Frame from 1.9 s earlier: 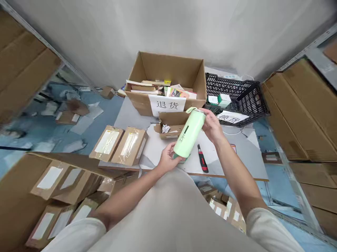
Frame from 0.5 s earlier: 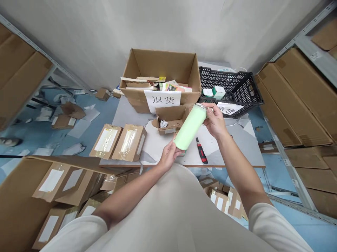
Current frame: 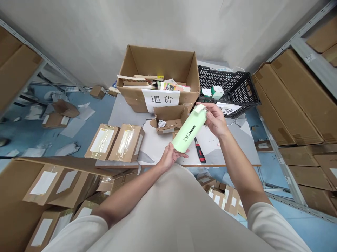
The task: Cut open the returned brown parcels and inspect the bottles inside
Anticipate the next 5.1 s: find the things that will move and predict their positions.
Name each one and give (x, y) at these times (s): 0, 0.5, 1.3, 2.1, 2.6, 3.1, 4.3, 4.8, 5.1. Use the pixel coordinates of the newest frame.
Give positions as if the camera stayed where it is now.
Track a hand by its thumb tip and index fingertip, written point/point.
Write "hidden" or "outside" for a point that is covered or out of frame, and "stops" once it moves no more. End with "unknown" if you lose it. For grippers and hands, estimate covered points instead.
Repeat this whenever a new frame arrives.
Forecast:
light green bottle: (190, 129) (197, 127) (192, 131) (179, 150) hidden hidden hidden hidden hidden
green and white product box: hidden hidden (181, 143) (180, 149) (180, 148) (178, 149) (179, 148) (181, 150) (228, 122)
left hand: (171, 142)/(185, 143) (173, 135)/(189, 140) (186, 146)/(178, 132) (183, 158)/(176, 140) (181, 158)/(175, 139) (179, 158)/(174, 147) (180, 158)/(174, 144) (167, 133)/(170, 127) (165, 131)/(169, 126)
right hand: (207, 113)/(201, 105) (212, 123)/(206, 105) (200, 132)/(200, 120) (180, 160)/(179, 147) (178, 162)/(175, 151) (175, 162)/(174, 151) (182, 159)/(179, 149) (184, 156)/(181, 149) (236, 125)/(244, 117)

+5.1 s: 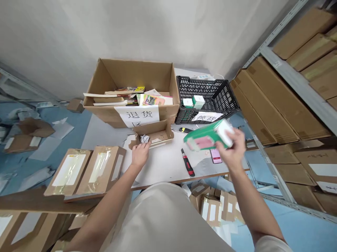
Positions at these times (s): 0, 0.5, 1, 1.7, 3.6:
green and white product box: (209, 137) (210, 103) stops
open brown cardboard parcel: (153, 135) (153, 135) (153, 135) (153, 136) (241, 243)
crumpled white paper: (144, 139) (144, 139) (144, 139) (144, 139) (172, 134)
left hand: (146, 149)/(151, 143) (146, 150)/(151, 145) (146, 148)/(151, 142) (143, 157)/(138, 146) (226, 229)/(223, 213)
right hand: (216, 142)/(222, 132) (207, 103)/(213, 101) (201, 110)/(208, 102) (165, 147)/(168, 140) outside

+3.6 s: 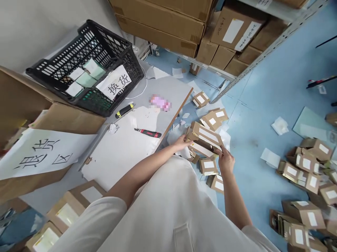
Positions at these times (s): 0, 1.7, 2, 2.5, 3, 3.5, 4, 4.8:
taped brown parcel with white labels: (76, 206) (82, 192) (109, 160) (118, 157) (117, 159) (120, 157) (117, 158) (119, 158)
left hand: (194, 143)/(190, 135) (67, 222)/(68, 218) (86, 184)/(91, 176) (115, 176)/(101, 174) (102, 180)/(109, 176) (107, 183)/(108, 176) (112, 182)/(113, 176) (108, 184)/(106, 177)
right hand: (218, 148)/(219, 145) (89, 175)/(96, 167) (119, 155)/(126, 148) (134, 153)/(130, 142) (124, 147)/(128, 145) (132, 144)/(130, 142) (132, 152)/(130, 147) (131, 145)/(128, 140)

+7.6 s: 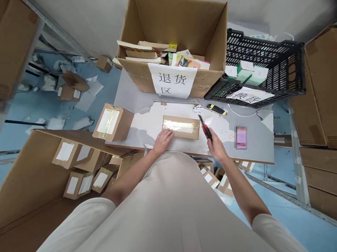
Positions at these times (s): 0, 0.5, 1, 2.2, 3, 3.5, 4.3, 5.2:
taped brown parcel with white labels: (181, 127) (180, 128) (180, 128) (184, 128) (184, 129) (182, 120) (181, 123) (184, 126)
red and black utility knife: (206, 130) (157, 131) (200, 134) (221, 139) (213, 151) (216, 145) (202, 143) (219, 132)
left hand: (171, 139)/(174, 135) (171, 139)/(174, 135) (170, 137)/(174, 134) (178, 137)/(176, 117) (179, 138)/(177, 118) (181, 134)/(168, 118) (179, 113)/(181, 103) (180, 132)/(177, 115)
right hand: (207, 140)/(207, 127) (187, 131)/(173, 127) (213, 135)/(199, 131) (209, 148)/(208, 137) (204, 158)/(206, 148) (202, 141)/(201, 136) (194, 142)/(192, 141) (208, 139)/(211, 130)

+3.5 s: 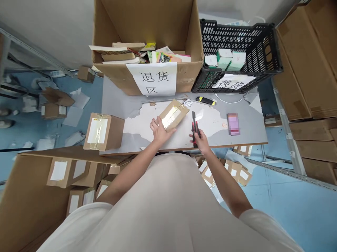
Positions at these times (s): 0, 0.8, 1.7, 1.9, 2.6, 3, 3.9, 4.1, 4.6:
taped brown parcel with white labels: (173, 116) (172, 120) (176, 122) (177, 122) (177, 123) (176, 123) (175, 122) (173, 123) (174, 130)
red and black utility knife: (195, 129) (187, 138) (200, 126) (199, 128) (202, 127) (200, 129) (207, 131) (199, 128) (197, 120)
left hand: (175, 131)/(159, 117) (169, 110)/(169, 100) (173, 129)/(167, 113) (175, 132)/(168, 113) (176, 132)/(168, 113) (175, 132)/(168, 113) (171, 132)/(159, 111) (164, 136)/(151, 121) (158, 130)/(158, 135)
right hand: (195, 133)/(194, 129) (188, 136)/(186, 136) (201, 130)/(203, 121) (200, 132)/(200, 124) (203, 133)/(204, 124) (203, 136)/(200, 126) (202, 137)/(205, 133) (194, 132)/(196, 128) (192, 125)/(195, 124)

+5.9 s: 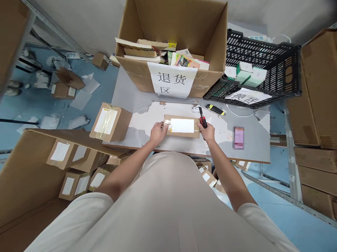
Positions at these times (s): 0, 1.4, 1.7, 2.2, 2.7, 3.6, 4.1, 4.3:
red and black utility knife: (203, 120) (211, 131) (221, 131) (209, 136) (208, 137) (208, 146) (200, 137) (195, 127)
left hand: (168, 126)/(165, 124) (170, 135)/(175, 132) (172, 135)/(175, 131) (181, 138)/(179, 116) (181, 137)/(179, 116) (181, 134)/(179, 115) (184, 135)/(173, 117) (174, 135)/(171, 123)
right hand: (197, 124)/(199, 127) (218, 133)/(202, 129) (227, 138)/(218, 129) (209, 138)/(209, 129) (207, 138)/(207, 129) (206, 148)/(205, 138) (189, 140)/(190, 135) (183, 135)/(184, 130)

